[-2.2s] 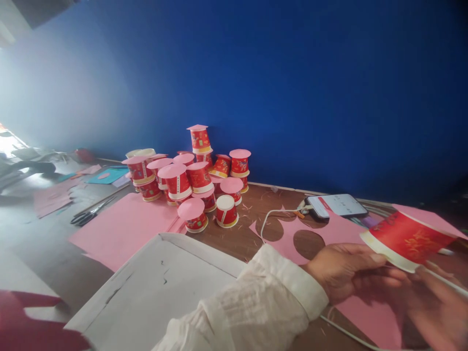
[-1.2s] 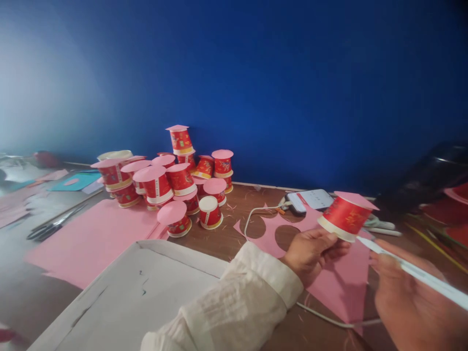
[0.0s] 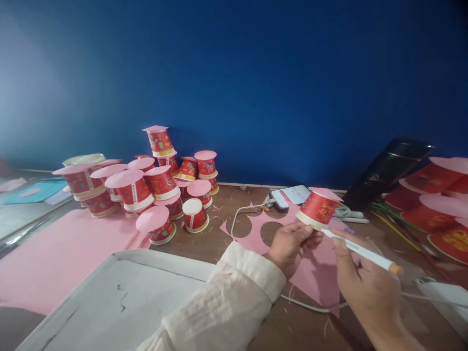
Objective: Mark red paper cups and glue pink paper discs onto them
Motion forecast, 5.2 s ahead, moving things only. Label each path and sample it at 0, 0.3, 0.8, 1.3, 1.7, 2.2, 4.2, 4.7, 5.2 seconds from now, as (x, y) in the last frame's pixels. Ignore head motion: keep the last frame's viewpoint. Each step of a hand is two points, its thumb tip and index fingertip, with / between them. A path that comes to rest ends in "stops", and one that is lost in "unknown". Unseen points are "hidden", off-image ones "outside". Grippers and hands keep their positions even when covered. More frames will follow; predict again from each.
white marker with orange end: (361, 251) (360, 251) (360, 250) (360, 249) (363, 248) (364, 249) (369, 249) (358, 251) (351, 255)
right hand: (337, 242)/(329, 230) (336, 242)/(329, 229) (334, 242)/(329, 230) (336, 241)/(332, 230) (341, 240)/(335, 229) (340, 241)/(337, 230) (349, 234)/(346, 225) (340, 236)/(336, 225) (333, 244)/(328, 232)

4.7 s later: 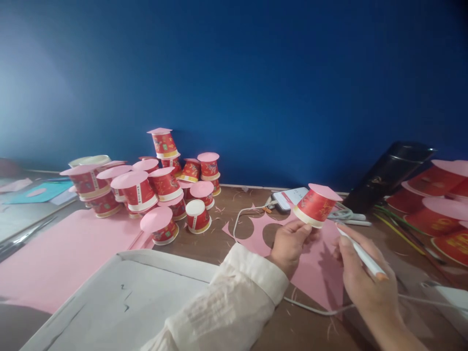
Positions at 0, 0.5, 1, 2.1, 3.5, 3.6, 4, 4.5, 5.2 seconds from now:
red paper cup with pink disc: (317, 205) (321, 208) (321, 211) (330, 214) (322, 211) stops
white marker with orange end: (361, 253) (354, 257) (354, 256) (361, 259) (354, 256) (350, 255) (364, 257) (353, 255) (359, 256)
left hand: (316, 222)/(317, 224) (322, 226)/(322, 230) (324, 229)/(325, 237) (319, 235)/(331, 244) (320, 231)/(325, 239) (320, 231)/(325, 239) (323, 228)/(324, 234) stops
right hand: (342, 238)/(338, 227) (335, 246)/(330, 234) (334, 246)/(329, 235) (336, 246)/(333, 232) (332, 246)/(329, 235) (332, 246)/(328, 236) (340, 245)/(337, 232) (334, 245)/(329, 235) (339, 246)/(333, 236)

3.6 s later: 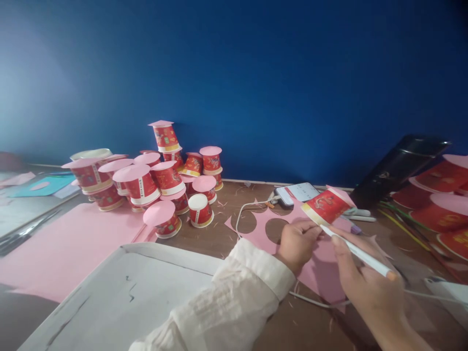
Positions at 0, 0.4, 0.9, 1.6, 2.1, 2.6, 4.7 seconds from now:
white marker with orange end: (356, 251) (370, 253) (359, 251) (365, 252) (366, 250) (373, 250) hidden
left hand: (325, 226)/(329, 235) (329, 224)/(328, 229) (329, 225)/(328, 228) (329, 225)/(329, 228) (324, 221)/(323, 225) (320, 219)/(321, 223) unknown
right hand: (337, 241)/(334, 231) (346, 241)/(343, 227) (339, 241)/(334, 230) (345, 241)/(338, 231) (344, 240)/(340, 232) (349, 238)/(345, 231) unknown

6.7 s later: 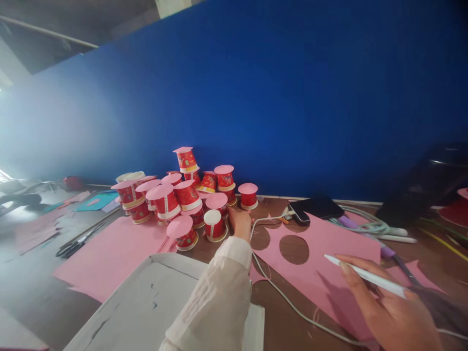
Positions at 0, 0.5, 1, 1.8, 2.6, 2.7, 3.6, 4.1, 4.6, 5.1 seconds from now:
white marker with orange end: (369, 277) (367, 278) (358, 276) (356, 273) (358, 275) (358, 275) (414, 277) (400, 275) (389, 276) (391, 279)
red paper cup with bare white base: (214, 225) (214, 225) (214, 225) (214, 225) (217, 225) (218, 225) (344, 232) (346, 227) (324, 219) (324, 222)
right hand: (343, 269)/(334, 259) (341, 270)/(332, 260) (336, 270)/(328, 262) (334, 268)/(328, 261) (335, 269)/(328, 261) (335, 268)/(328, 261) (372, 252)/(370, 248) (362, 250)/(362, 248) (363, 253)/(362, 248) (361, 265)/(355, 249)

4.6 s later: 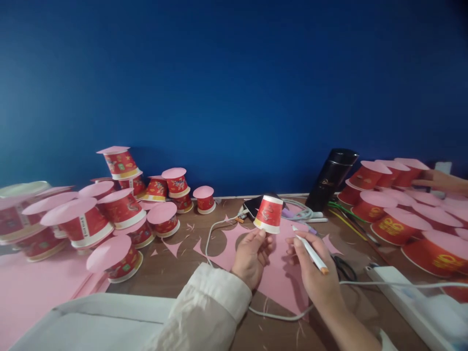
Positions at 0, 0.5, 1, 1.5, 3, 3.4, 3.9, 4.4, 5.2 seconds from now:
white marker with orange end: (312, 253) (312, 257) (306, 259) (303, 255) (301, 255) (302, 255) (301, 253) (303, 254) (304, 251)
red paper cup with bare white base: (269, 214) (269, 217) (273, 218) (273, 219) (278, 223) stops
left hand: (268, 229)/(267, 232) (268, 230)/(266, 233) (272, 233)/(272, 234) (274, 235)/(273, 235) (279, 239)/(280, 241) stops
right hand: (296, 240)/(296, 234) (295, 250)/(291, 237) (289, 254)/(283, 240) (288, 251)/(282, 238) (287, 252)/(281, 240) (288, 252)/(283, 240) (288, 250)/(283, 240) (289, 250)/(283, 240) (292, 248)/(286, 241)

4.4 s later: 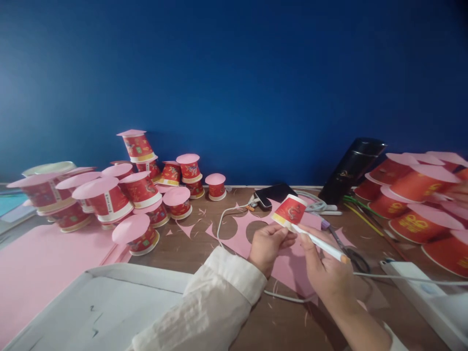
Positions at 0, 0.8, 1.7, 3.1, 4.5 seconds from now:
white marker with orange end: (319, 243) (320, 240) (324, 242) (331, 245) (337, 251)
left hand: (292, 226)/(292, 229) (293, 226)/(291, 229) (285, 223)/(286, 225) (281, 222)/(282, 227) (281, 220)/(281, 225)
right hand: (304, 238)/(298, 228) (307, 236)/(301, 229) (310, 236)/(303, 229) (310, 237)/(303, 228) (315, 234)/(314, 227)

